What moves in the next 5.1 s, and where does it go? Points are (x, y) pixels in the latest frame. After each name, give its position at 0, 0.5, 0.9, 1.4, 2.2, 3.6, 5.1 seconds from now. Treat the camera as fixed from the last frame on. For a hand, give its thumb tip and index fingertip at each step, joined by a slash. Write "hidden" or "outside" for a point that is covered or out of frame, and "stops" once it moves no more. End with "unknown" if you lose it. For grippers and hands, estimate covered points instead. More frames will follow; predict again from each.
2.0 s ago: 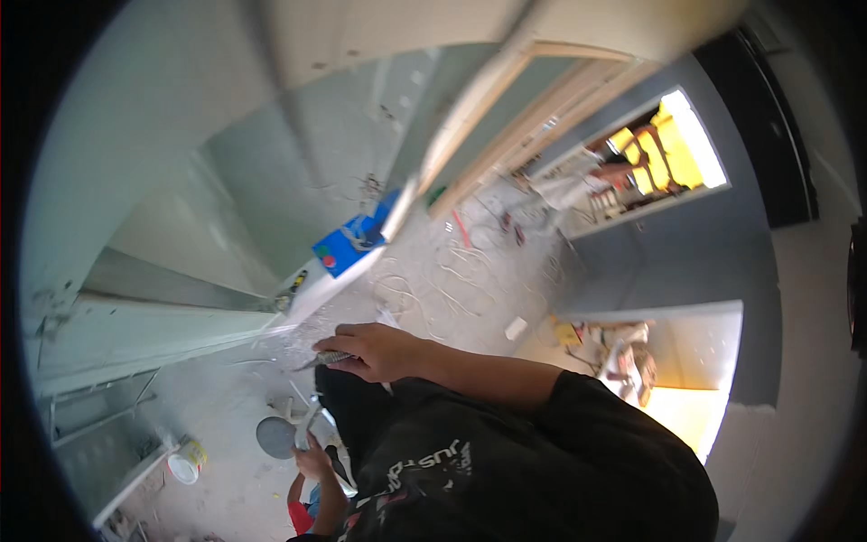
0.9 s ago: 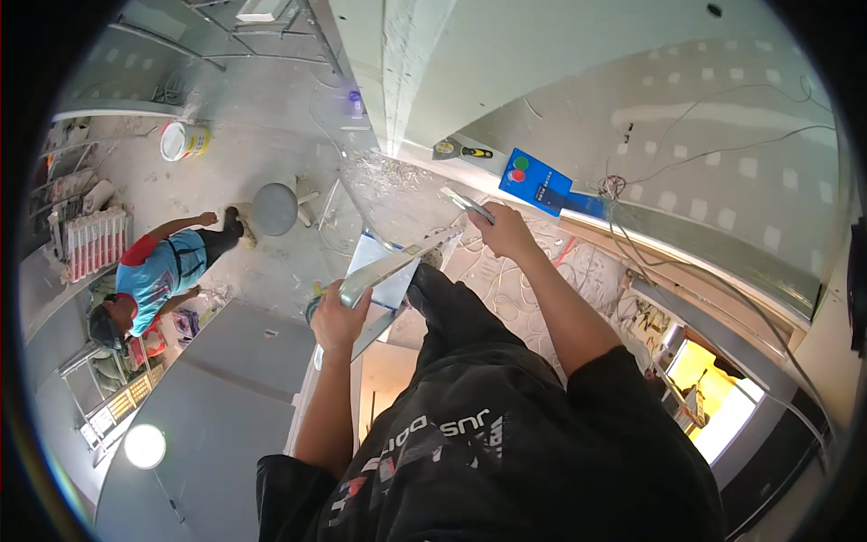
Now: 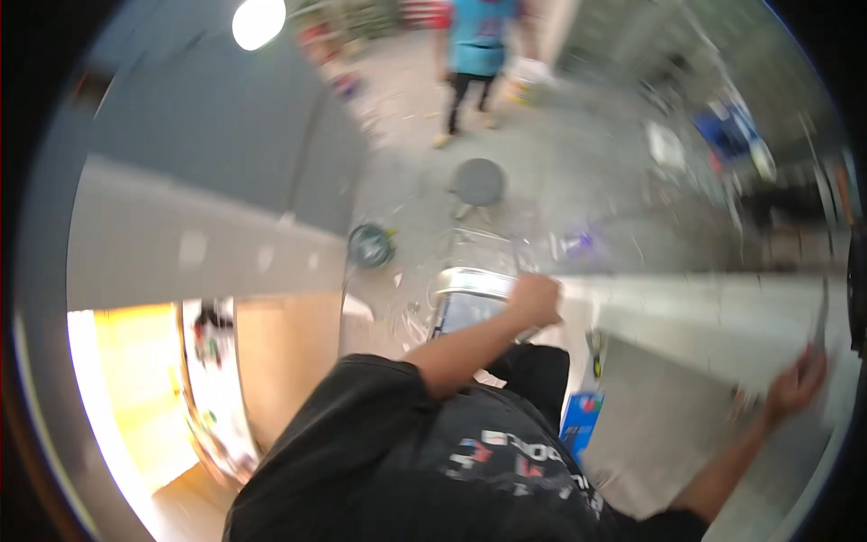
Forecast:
left hand: (556, 322)/(547, 300) (570, 307)/(570, 303) (570, 314)/(574, 298) (564, 326)/(571, 306) (557, 334)/(553, 310) (569, 329)/(563, 308) (541, 282)/(528, 276)
right hand: (804, 357)/(816, 344) (785, 314)/(792, 314) (788, 302)/(793, 296) (800, 352)/(802, 349) (788, 340)/(793, 338) (802, 313)/(804, 320) (799, 292)/(807, 292)

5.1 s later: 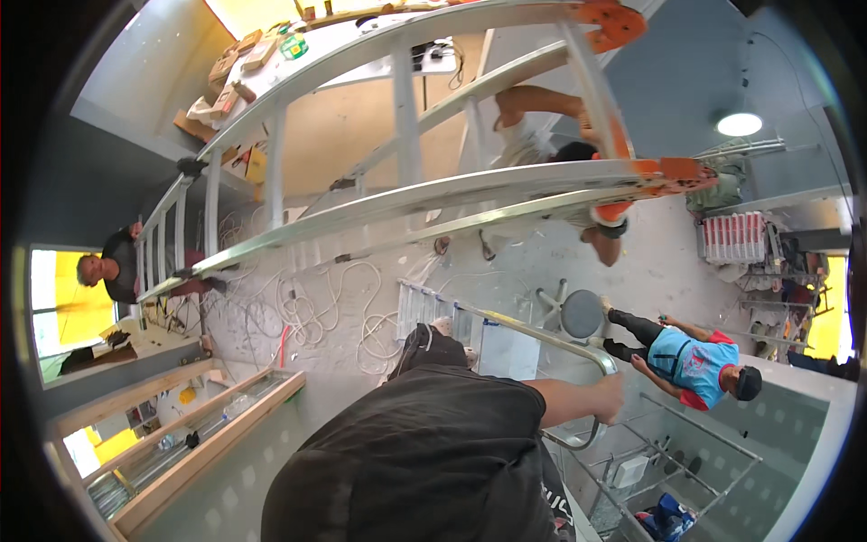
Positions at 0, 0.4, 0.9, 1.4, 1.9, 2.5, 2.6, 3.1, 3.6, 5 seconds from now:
left hand: (607, 418)/(604, 405) (607, 423)/(606, 409) (605, 432)/(604, 415) (606, 432)/(602, 413) (604, 433)/(595, 412) (607, 434)/(599, 413) (606, 433)/(600, 412) (605, 439)/(597, 422) (602, 440)/(593, 424) (514, 465)/(510, 443)

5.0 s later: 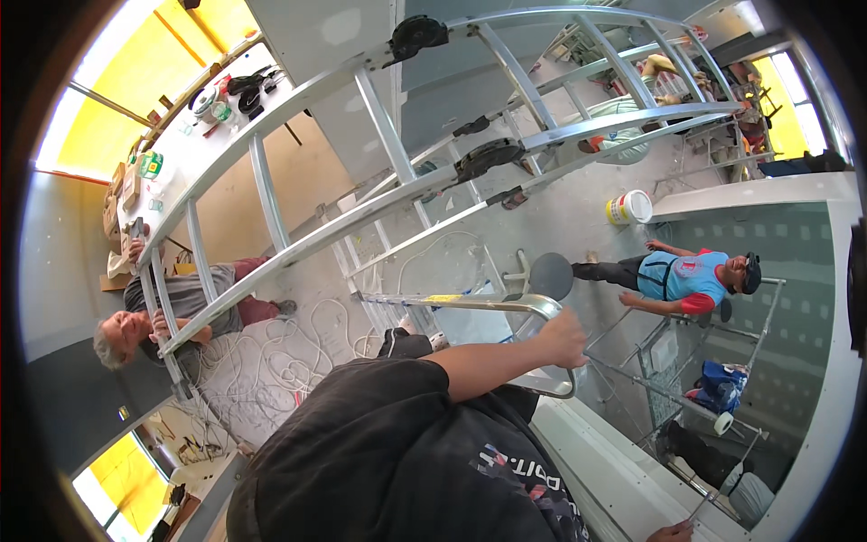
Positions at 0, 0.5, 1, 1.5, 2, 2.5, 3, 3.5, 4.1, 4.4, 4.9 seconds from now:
gray utility knife: (696, 514) (680, 523) outside outside outside outside outside outside hidden hidden hidden
left hand: (583, 362)/(567, 346) (576, 378)/(561, 364) (553, 399)/(535, 382) (518, 421)/(503, 401) (508, 445)/(490, 422) (411, 489)/(398, 464) (345, 505)/(336, 475) (296, 510)/(286, 475) (294, 498)/(295, 465) (293, 502)/(297, 467) (307, 477)/(300, 446)
right hand: (689, 519)/(690, 524) (673, 527)/(676, 534) outside outside outside outside outside outside unknown

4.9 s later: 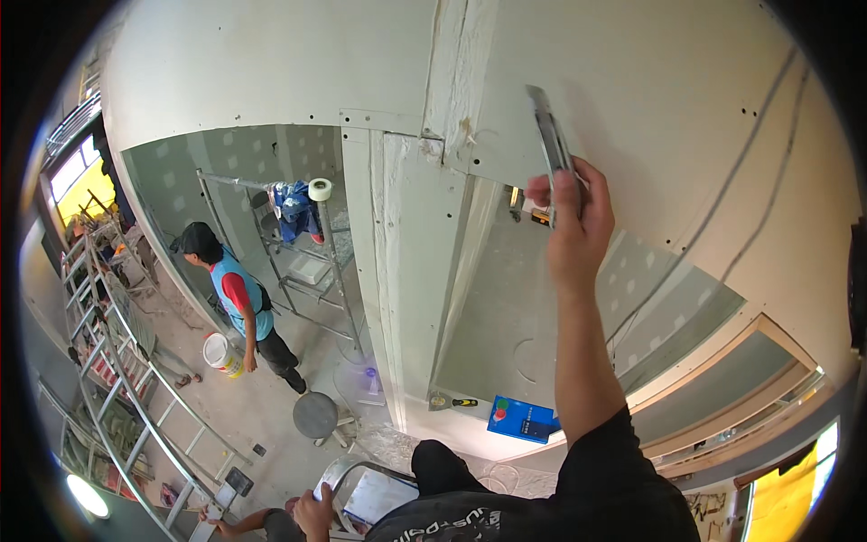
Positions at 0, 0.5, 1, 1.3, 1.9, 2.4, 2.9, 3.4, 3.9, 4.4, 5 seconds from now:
gray utility knife: (553, 142) (502, 147) (505, 142) (499, 138) (498, 157) (499, 140) (497, 138) (492, 153) (493, 169) (516, 228) (379, 393)
right hand: (560, 174)/(555, 168) (514, 160)/(509, 135) (517, 155)/(510, 131) (514, 152)/(507, 126) (512, 174)/(508, 148) (515, 155)/(508, 130) (510, 151)/(505, 127) (500, 168)/(498, 144) (494, 185)/(498, 160) (518, 259)/(523, 245) (385, 395)/(391, 398)

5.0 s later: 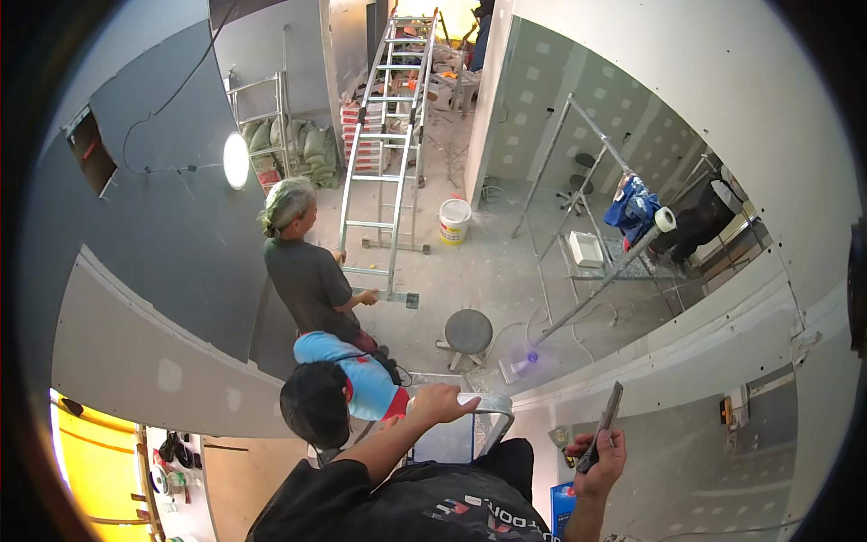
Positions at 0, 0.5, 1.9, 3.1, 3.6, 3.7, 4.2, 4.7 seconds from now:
gray utility knife: (604, 423) (606, 445) (779, 392) (795, 368) (807, 387) (804, 384) (814, 353) (810, 344)
left hand: (478, 401)/(452, 399) (479, 397)/(453, 394) (483, 424)/(475, 395) stops
right hand: (608, 430)/(604, 433) (609, 453)/(603, 457) (770, 400)/(791, 390) (789, 388)/(798, 361) (800, 393)/(815, 378) (797, 391)/(807, 378) (816, 357)/(816, 339) (814, 354)/(812, 337)

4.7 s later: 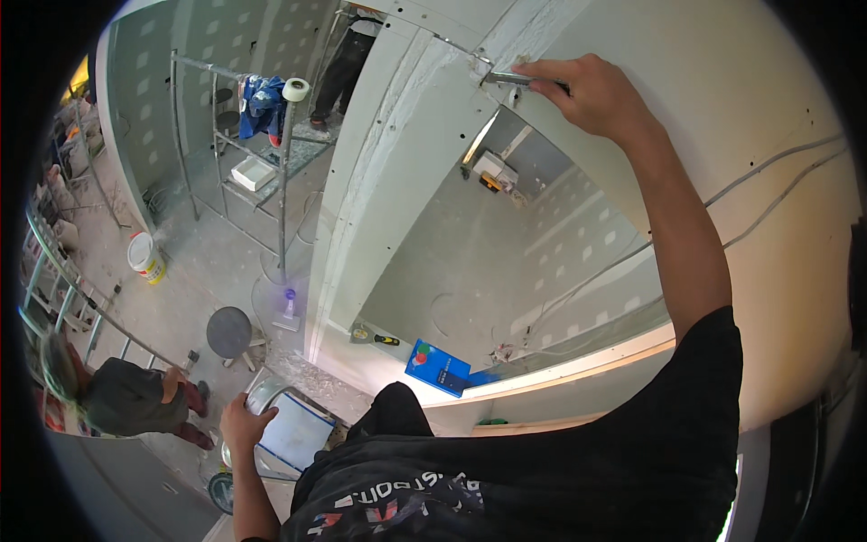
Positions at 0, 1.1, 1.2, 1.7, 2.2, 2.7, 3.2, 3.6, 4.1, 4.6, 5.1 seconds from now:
gray utility knife: (523, 80) (526, 78) (527, 76) (524, 76) (542, 78) (529, 78) (538, 87) (546, 87) (533, 76) (546, 84) (394, 262)
left hand: (274, 414)/(249, 400) (275, 416)/(249, 403) (274, 416)/(248, 403) (270, 416)/(245, 405) (271, 415)/(246, 404) (270, 414)/(246, 404) (272, 416)/(246, 405) (273, 415)/(247, 401) (273, 414)/(247, 402) (275, 409)/(250, 398) (263, 385)/(251, 380)
right hand: (538, 86)/(521, 72) (546, 83)/(526, 68) (545, 81)/(525, 65) (539, 85)/(522, 68) (550, 85)/(531, 71) (545, 82)/(532, 68) (552, 89)/(536, 75) (559, 92)/(535, 77) (553, 82)/(536, 66) (555, 106)/(553, 68) (384, 280)/(395, 246)

